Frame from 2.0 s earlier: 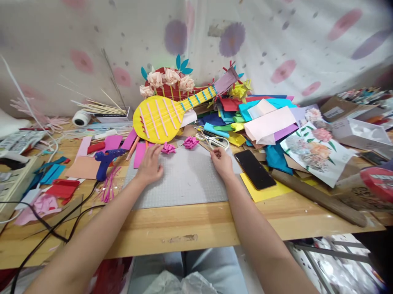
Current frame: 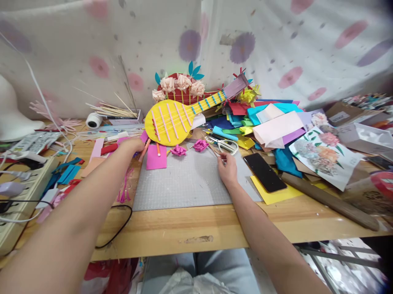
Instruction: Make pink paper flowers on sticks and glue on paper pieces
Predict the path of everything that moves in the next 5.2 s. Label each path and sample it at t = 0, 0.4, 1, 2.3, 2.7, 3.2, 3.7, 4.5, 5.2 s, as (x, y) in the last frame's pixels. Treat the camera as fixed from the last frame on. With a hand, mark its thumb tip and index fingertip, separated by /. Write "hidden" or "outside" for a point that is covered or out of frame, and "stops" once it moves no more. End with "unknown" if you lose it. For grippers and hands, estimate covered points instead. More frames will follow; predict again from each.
magenta paper sheet: (123, 140) (144, 149) (179, 164) (187, 167) (188, 169) (181, 167) (184, 166) (181, 168) (181, 163)
right hand: (220, 158)/(219, 155) (220, 158)/(219, 155) (189, 162)/(187, 162) (191, 163)/(193, 160) (185, 167)/(190, 164) (186, 169)/(190, 163) (188, 167)/(191, 162) (188, 167)/(188, 168) (184, 173)/(186, 169)

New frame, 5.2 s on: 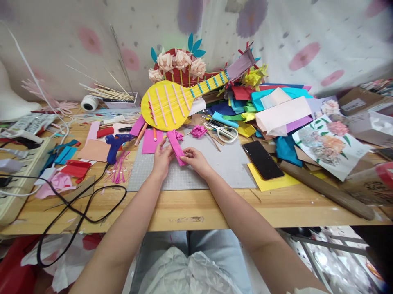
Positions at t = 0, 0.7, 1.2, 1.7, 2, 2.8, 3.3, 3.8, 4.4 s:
left hand: (173, 144)/(169, 139) (177, 148)/(171, 146) (180, 148)/(178, 145) (179, 148)/(177, 147) (178, 149)/(176, 146) (174, 143)/(178, 146) (173, 145)/(173, 144) (170, 143)/(171, 144) (175, 145)/(174, 145)
right hand: (178, 158)/(181, 153) (182, 152)/(183, 150) (184, 150)/(186, 154) (185, 154)/(182, 151) (179, 157)/(176, 152) (181, 154)/(183, 152) (185, 149)/(185, 149) (181, 155)/(184, 152) (180, 155)/(183, 154)

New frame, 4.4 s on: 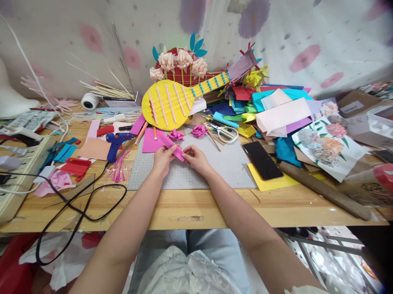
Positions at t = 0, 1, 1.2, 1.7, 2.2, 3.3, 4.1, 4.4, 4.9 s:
magenta paper sheet: (173, 148) (170, 146) (168, 147) (164, 155) (178, 159) (175, 146) (172, 156) (174, 156) (177, 152)
left hand: (176, 144)/(175, 144) (176, 141)/(181, 143) (168, 137)/(173, 139) (152, 140)/(157, 140) (169, 148)/(174, 151) (164, 143)/(173, 149) (176, 151)/(188, 147) (179, 151)/(190, 148) (180, 149)/(185, 149)
right hand: (180, 154)/(183, 153) (174, 147)/(174, 154) (171, 147)/(173, 154) (169, 158)/(172, 164) (178, 157)/(180, 163) (186, 152)/(183, 152) (179, 160)/(178, 162) (178, 160)/(178, 162) (179, 157)/(180, 159)

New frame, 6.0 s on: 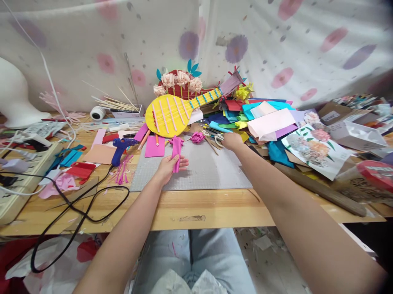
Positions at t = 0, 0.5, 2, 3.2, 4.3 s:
magenta paper sheet: (176, 154) (175, 153) (178, 156) (174, 162) (178, 165)
white-handled scissors: (220, 140) (218, 149) (196, 160) (182, 151) (184, 159)
small folded magenta paper piece: hidden hidden hidden (177, 153) (186, 173)
left hand: (180, 155)/(183, 157) (179, 153)/(181, 156) (181, 158)/(185, 161) (176, 152)/(181, 149) (186, 166)/(185, 161)
right hand: (223, 142)/(225, 140) (213, 156)/(216, 151) (193, 168)/(200, 166) (173, 162)/(177, 154) (188, 172)/(187, 165)

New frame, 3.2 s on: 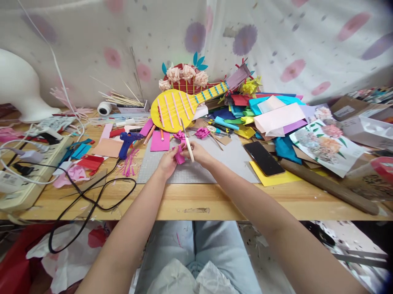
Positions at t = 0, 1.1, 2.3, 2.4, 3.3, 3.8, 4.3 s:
magenta paper sheet: (179, 155) (183, 158) (169, 141) (170, 139) (181, 142) stops
white-handled scissors: (187, 144) (190, 152) (198, 154) (199, 154) (202, 153) (202, 154) (204, 156)
small folded magenta paper piece: (183, 146) (192, 165) (187, 149) stops
left hand: (181, 146)/(186, 143) (191, 160)/(190, 155) (170, 138)/(171, 139) (171, 137)/(172, 136) (180, 140)/(180, 140) (180, 141)/(181, 142) (181, 142)/(181, 145)
right hand: (179, 155)/(183, 148) (194, 165)/(192, 158) unknown

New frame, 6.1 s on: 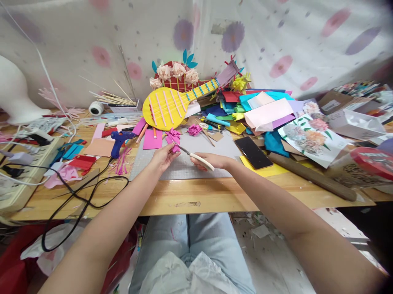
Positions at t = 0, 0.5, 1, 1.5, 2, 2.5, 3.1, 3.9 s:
white-handled scissors: (194, 156) (195, 155) (195, 156) (196, 156) (196, 155) (197, 156) (191, 146) (182, 149)
right hand: (189, 162)/(195, 163) (190, 161)/(196, 162) (191, 159)/(197, 162) (191, 160)/(197, 162) (192, 162)/(198, 162) (192, 164)/(200, 164) (183, 141)/(186, 148) (174, 147)/(174, 149)

